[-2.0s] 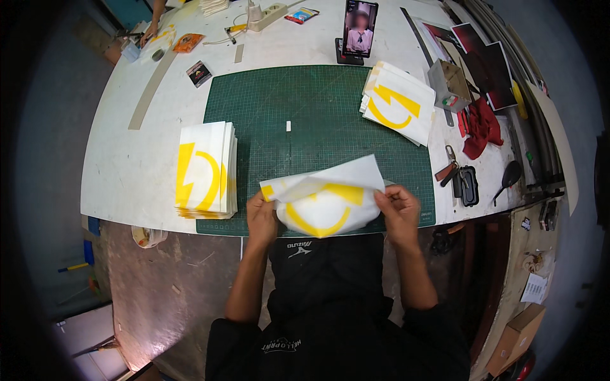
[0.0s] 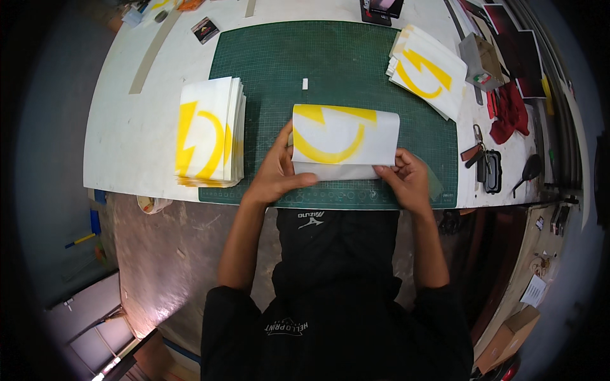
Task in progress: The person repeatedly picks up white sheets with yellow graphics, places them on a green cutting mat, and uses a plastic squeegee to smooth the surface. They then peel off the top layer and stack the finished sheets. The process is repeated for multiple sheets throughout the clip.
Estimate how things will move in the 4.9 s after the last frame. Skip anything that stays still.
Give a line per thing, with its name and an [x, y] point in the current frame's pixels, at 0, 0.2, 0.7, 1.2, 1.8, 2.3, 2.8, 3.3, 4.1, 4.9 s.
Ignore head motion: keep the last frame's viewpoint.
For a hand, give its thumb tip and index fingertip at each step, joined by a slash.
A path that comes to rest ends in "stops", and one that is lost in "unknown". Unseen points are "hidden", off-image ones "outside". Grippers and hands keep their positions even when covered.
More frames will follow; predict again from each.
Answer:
left hand: [311, 162]/[303, 120] [311, 170]/[286, 134] [329, 184]/[339, 164] [319, 206]/[315, 173] [316, 203]/[307, 175] [317, 201]/[309, 178] [312, 189]/[310, 175] [307, 181]/[306, 125] [296, 183]/[306, 107] [291, 182]/[303, 103]
right hand: [375, 168]/[377, 152] [373, 161]/[376, 149] [368, 184]/[367, 167] [339, 201]/[338, 179] [321, 197]/[316, 173] [311, 162]/[311, 127] [314, 153]/[314, 123] [311, 144]/[312, 117] [307, 144]/[307, 95] [337, 138]/[357, 96]

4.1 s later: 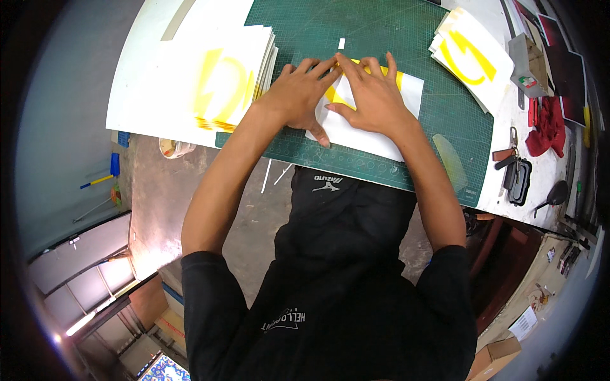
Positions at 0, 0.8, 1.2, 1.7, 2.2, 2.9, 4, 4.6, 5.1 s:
white sheet with yellow lightning logo: [367, 107] [366, 107] [373, 113] [374, 114] [372, 114] [364, 113] [371, 121] stops
translucent yellowish plastic squeegee: [450, 162] [450, 162] [450, 162] [456, 163] [353, 168] [372, 77] [450, 115] stops
left hand: [315, 144]/[338, 68] [311, 142]/[336, 64] [321, 156]/[332, 73] [324, 159]/[340, 76] [342, 136]/[343, 78] [329, 162]/[333, 70] [345, 165]/[352, 141] [343, 164]/[351, 142] [328, 158]/[336, 140]
right hand: [333, 106]/[341, 56] [366, 104]/[394, 65] [337, 175]/[346, 142] [454, 172]/[468, 171] [358, 185]/[366, 170] [377, 90]/[381, 76] [382, 172]/[386, 150] [382, 172]/[386, 152] [354, 169]/[358, 143]

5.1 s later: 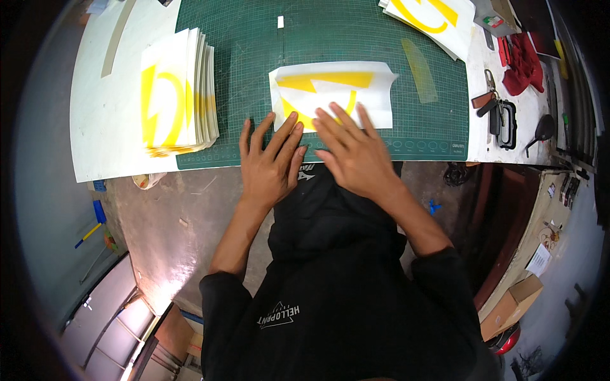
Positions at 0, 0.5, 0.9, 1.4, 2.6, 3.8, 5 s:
white sheet with yellow lightning logo: [333, 96] [330, 96] [331, 96] [340, 102] [342, 107] [325, 89] [323, 85]
translucent yellowish plastic squeegee: [419, 70] [419, 70] [419, 70] [418, 65] [426, 115] [331, 163] [310, 166]
left hand: [298, 147]/[301, 126] [316, 121]/[309, 93] [317, 126]/[309, 73] [323, 127]/[308, 77] [339, 138]/[305, 91] [331, 109]/[317, 72] [313, 124]/[322, 89]
right hand: [328, 152]/[326, 123] [365, 108]/[358, 91] [351, 101]/[342, 68] [401, 77]/[423, 71] [415, 131]/[425, 118] [357, 168]/[342, 160] [326, 172]/[332, 155]

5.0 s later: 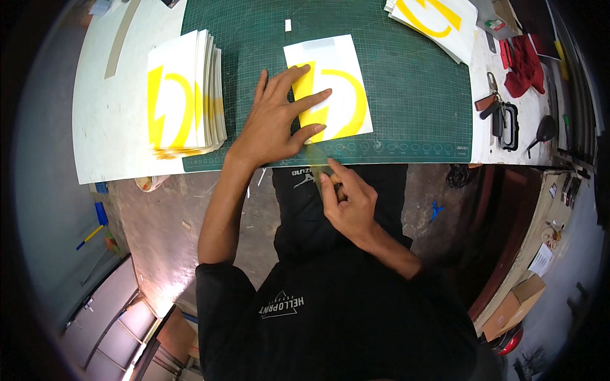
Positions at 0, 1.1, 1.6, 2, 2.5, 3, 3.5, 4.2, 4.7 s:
white sheet with yellow lightning logo: [329, 90] [159, 77] [177, 96] stops
white sheet with yellow lightning logo: [432, 19] [434, 6] [412, 20] [332, 114] [354, 135] [351, 131] [348, 123] [347, 121] [347, 89]
translucent yellowish plastic squeegee: [320, 170] [427, 119] stops
left hand: [320, 128]/[328, 94] [162, 137]/[164, 126] [243, 160]/[231, 129] [292, 112]/[305, 108] [284, 108]/[308, 110] [279, 109]/[278, 97] [283, 113]/[271, 101] [303, 124]/[299, 105] [307, 111]/[301, 63]
right hand: [332, 175]/[339, 158] [436, 47]/[437, 41] [434, 75]/[430, 66] [386, 124]/[394, 104] [417, 129]/[415, 124] [402, 118]/[375, 117] [399, 101]/[372, 101] [396, 96]/[369, 98] [377, 127]/[377, 91]

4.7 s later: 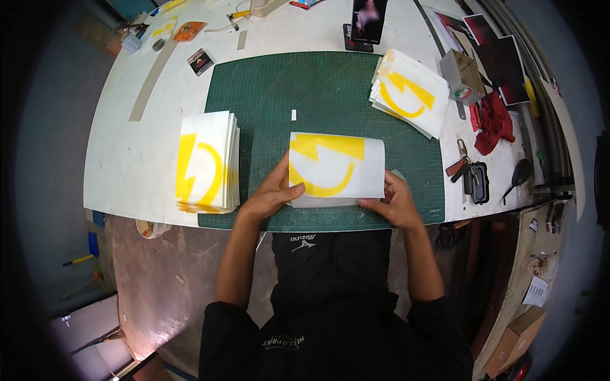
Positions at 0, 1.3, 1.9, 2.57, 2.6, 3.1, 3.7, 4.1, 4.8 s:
left hand: [306, 187]/[302, 147] [314, 228]/[313, 201] [314, 227]/[306, 203] [314, 227]/[300, 199] [315, 228]/[301, 199] [317, 231]/[304, 200] [323, 230]/[309, 200] [324, 227]/[310, 201] [312, 208]/[303, 191]
right hand: [360, 199]/[362, 170] [332, 220]/[332, 202] [330, 223]/[328, 203] [332, 222]/[329, 201] [332, 222]/[329, 201] [332, 222]/[330, 202] [328, 223]/[326, 203] [309, 189]/[308, 155] [309, 166]/[310, 141]

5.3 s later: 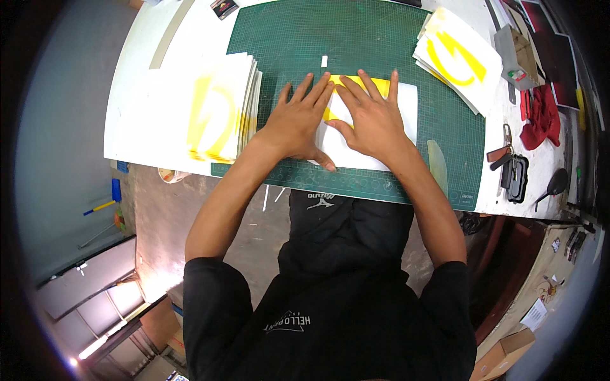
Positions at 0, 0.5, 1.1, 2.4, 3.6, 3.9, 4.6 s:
white sheet with yellow lightning logo: [367, 122] [365, 120] [369, 119] [362, 126] [360, 136] stops
left hand: [326, 170]/[329, 83] [321, 162]/[322, 78] [323, 167]/[332, 82] [341, 157]/[348, 122] [338, 180]/[343, 157] [337, 179]/[342, 157] [323, 163]/[324, 152]
right hand: [333, 120]/[339, 87] [333, 120]/[339, 88] [336, 119]/[340, 79] [389, 154]/[379, 134] [376, 187]/[379, 161] [376, 185]/[378, 161] [358, 166]/[356, 156]

